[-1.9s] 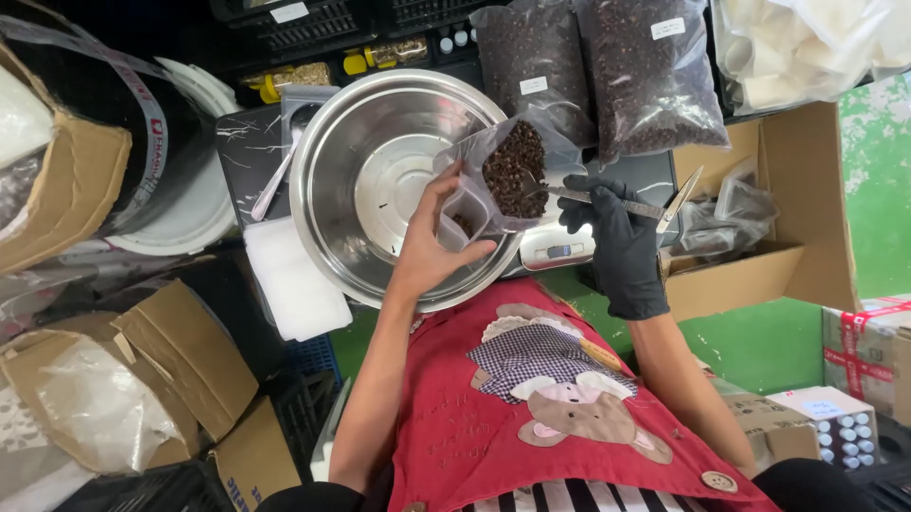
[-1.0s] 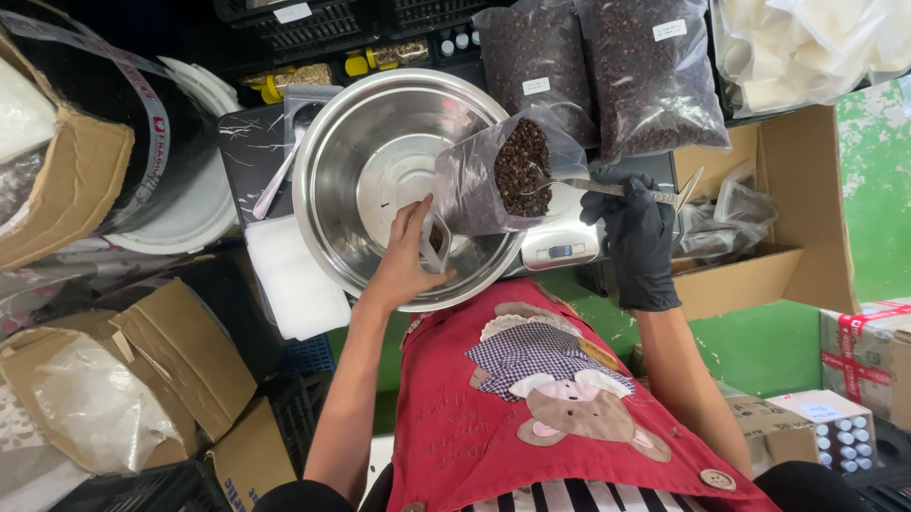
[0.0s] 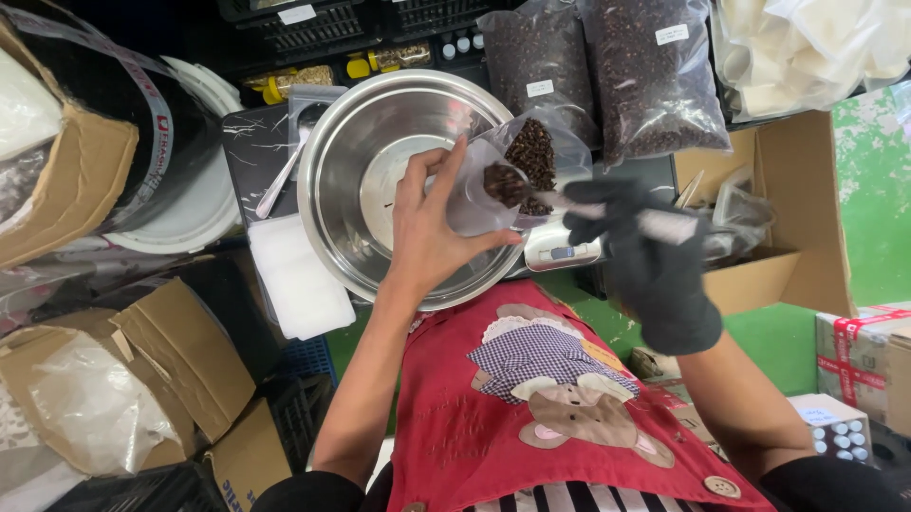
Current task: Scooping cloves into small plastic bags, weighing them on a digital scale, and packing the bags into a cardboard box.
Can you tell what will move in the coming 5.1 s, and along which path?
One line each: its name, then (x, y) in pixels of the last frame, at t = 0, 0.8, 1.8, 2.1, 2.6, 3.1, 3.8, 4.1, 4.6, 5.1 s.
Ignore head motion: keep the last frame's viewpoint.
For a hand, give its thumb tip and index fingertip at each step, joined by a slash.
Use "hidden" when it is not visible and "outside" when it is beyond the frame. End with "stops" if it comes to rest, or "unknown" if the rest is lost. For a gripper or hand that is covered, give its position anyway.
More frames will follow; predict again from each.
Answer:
metal spoon with patterned handle: (587, 208) (577, 191) (623, 177) (586, 203) (599, 192) (621, 200) (580, 220) (589, 201) (567, 211) (593, 205)
small translucent zip pouch: (477, 196) (461, 178) (443, 189) (460, 194) (458, 202) (474, 194) (468, 211) (446, 210) (432, 218) (435, 202)
left hand: (521, 241)/(463, 137) (493, 191)/(425, 140) (471, 208)/(410, 151) (490, 224)/(442, 158) (483, 231)/(443, 160) (506, 232)/(459, 147) (492, 254)/(461, 175) (450, 229)/(433, 155) (387, 204)/(429, 147) (442, 239)/(431, 152)
right hand: (624, 197)/(586, 228) (587, 211)/(574, 184) (650, 181)/(621, 165) (607, 205)/(589, 195) (629, 191)/(607, 184) (677, 190)/(633, 189) (603, 217)/(579, 209) (628, 208)/(609, 202) (593, 220)/(576, 203) (627, 221)/(611, 202)

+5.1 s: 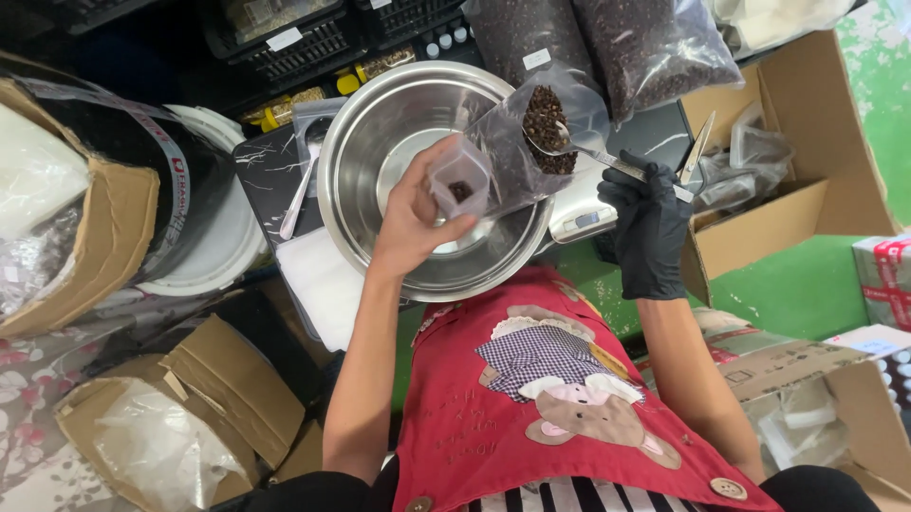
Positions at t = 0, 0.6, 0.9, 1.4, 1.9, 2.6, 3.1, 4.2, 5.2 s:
metal spoon with patterned handle: (612, 161) (626, 176) (644, 169) (811, 114) (799, 106) (745, 120) (616, 138) (658, 131) (810, 104)
small translucent zip pouch: (460, 182) (506, 171) (509, 172) (631, 185) (614, 172) (627, 193) (482, 204) (501, 160) (628, 182)
left hand: (473, 217)/(448, 133) (530, 200)/(483, 127) (541, 192)/(482, 131) (647, 207)/(628, 152) (596, 223)/(583, 155) (648, 218)/(624, 166) (524, 212)/(476, 176) (524, 183)/(483, 114) (657, 193)/(631, 146)
right hand: (651, 170)/(630, 154) (661, 178)/(630, 174) (685, 193)/(673, 180) (887, 129)/(841, 117) (879, 106)/(832, 105) (817, 97)/(754, 113) (618, 145)/(601, 136) (730, 103)/(678, 126) (887, 121)/(837, 107)

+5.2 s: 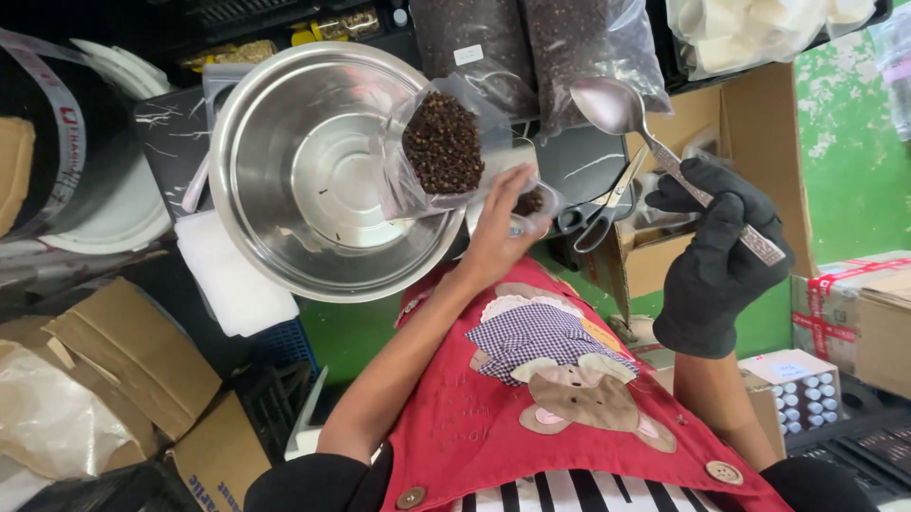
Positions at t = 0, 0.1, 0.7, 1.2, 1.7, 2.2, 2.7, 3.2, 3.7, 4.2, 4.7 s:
metal spoon with patterned handle: (673, 165) (673, 168) (678, 164) (690, 180) (696, 271) (621, 220) (586, 173) (644, 168) (696, 173) (695, 192) (674, 182)
small translucent zip pouch: (531, 203) (519, 196) (519, 192) (519, 192) (556, 234) (441, 213) (385, 178) (518, 221) (526, 185) (526, 185) (565, 197)
left hand: (551, 221)/(535, 167) (539, 216)/(513, 157) (499, 255)/(480, 201) (543, 243)/(492, 181) (511, 253)/(537, 202) (406, 242)/(411, 180) (389, 209)/(352, 164) (532, 239)/(525, 203) (508, 240)/(492, 187) (510, 226)/(485, 190) (548, 216)/(532, 234)
right hand: (732, 200)/(702, 171) (732, 196)/(702, 180) (736, 179)/(716, 171) (748, 188)/(721, 177) (746, 261)/(703, 254) (713, 209)/(662, 215) (645, 160)/(600, 168) (651, 166)/(627, 148) (741, 190)/(711, 168) (738, 203)/(704, 182) (656, 193)/(632, 169)

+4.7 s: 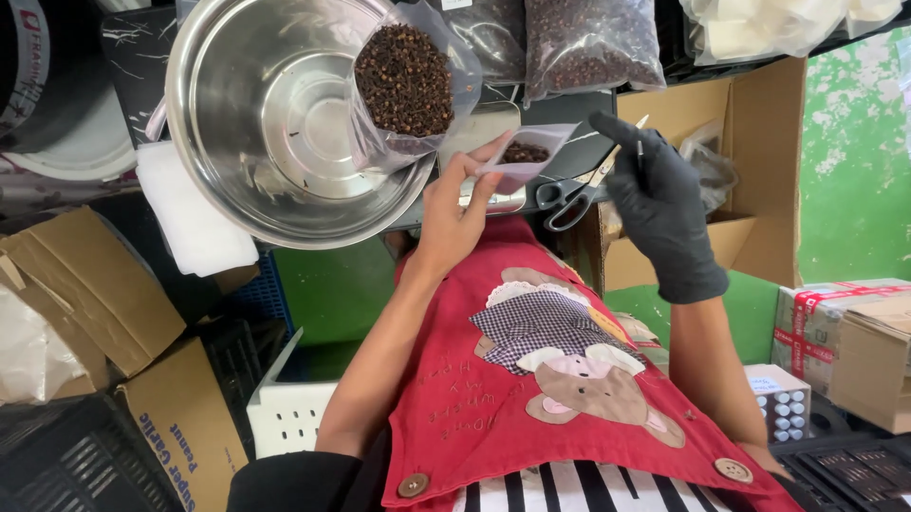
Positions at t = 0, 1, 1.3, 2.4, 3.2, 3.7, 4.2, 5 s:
metal spoon with patterned handle: (638, 148) (585, 151) (646, 129) (821, 117) (878, 248) (896, 336) (904, 243) (801, 201)
small translucent zip pouch: (524, 154) (479, 183) (518, 176) (753, 271) (751, 160) (698, 178) (684, 198) hidden
left hand: (501, 170)/(484, 188) (496, 155)/(483, 170) (517, 131)/(506, 151) (648, 317)/(700, 249) (686, 243)/(687, 188) (628, 245)/(629, 175) (623, 244)/(637, 184) (127, 177)/(102, 172)
right hand: (618, 157)/(597, 130) (505, 153)/(528, 141) (557, 129)/(585, 126) outside/(843, 121) (817, 184)/(791, 247) (806, 194)/outside (753, 201)/outside (783, 186)/(764, 185)

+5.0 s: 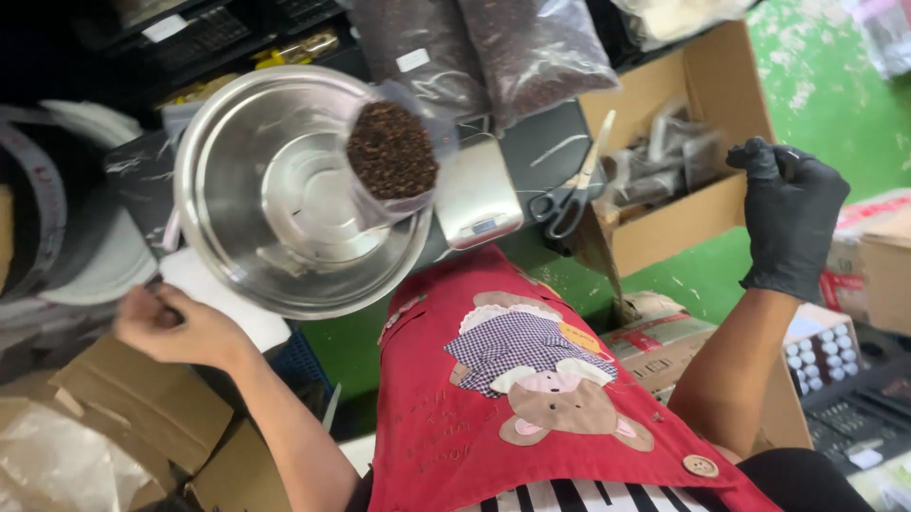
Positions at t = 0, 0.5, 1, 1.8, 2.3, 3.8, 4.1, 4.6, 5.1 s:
metal spoon with patterned handle: (776, 156) (540, 183) (476, 187) (441, 240) (497, 195) (389, 259) (433, 217) (385, 257) (399, 271)
small translucent zip pouch: (214, 292) (216, 288) (201, 286) (158, 265) (397, 263) (232, 180) (314, 203) (272, 223) (280, 216)
left hand: (158, 293)/(137, 296) (267, 303)/(222, 301) (222, 305)/(225, 300) (154, 308)/(113, 331) (296, 325)/(297, 309) (300, 259)/(311, 281) (161, 284)/(51, 243) (113, 245)/(135, 244) (149, 232)/(108, 230)
right hand: (756, 146)/(737, 149) (517, 142)/(503, 166) (430, 178)/(425, 183) (388, 278)/(390, 205) (430, 240)/(438, 210) (327, 264)/(328, 276) (380, 216)/(379, 221) (322, 240)/(319, 254) (334, 285)/(324, 235)

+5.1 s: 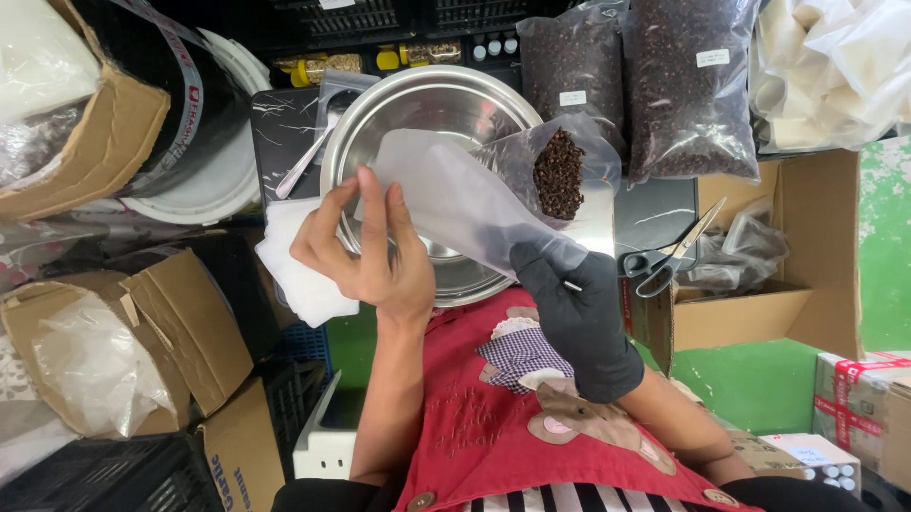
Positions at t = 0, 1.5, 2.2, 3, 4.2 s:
metal spoon with patterned handle: (572, 286) (638, 287) (646, 325) (626, 200) (622, 198)
small translucent zip pouch: (473, 202) (519, 255) (489, 309) (477, 258) (469, 268)
left hand: (386, 182)/(367, 170) (414, 260)/(413, 263) (526, 352)/(548, 280) (447, 207)/(471, 205) (446, 230)/(423, 196)
right hand: (499, 280)/(511, 232) (578, 262)/(568, 276) (604, 320)/(589, 298) (619, 175)/(612, 201) (656, 189)/(622, 183)

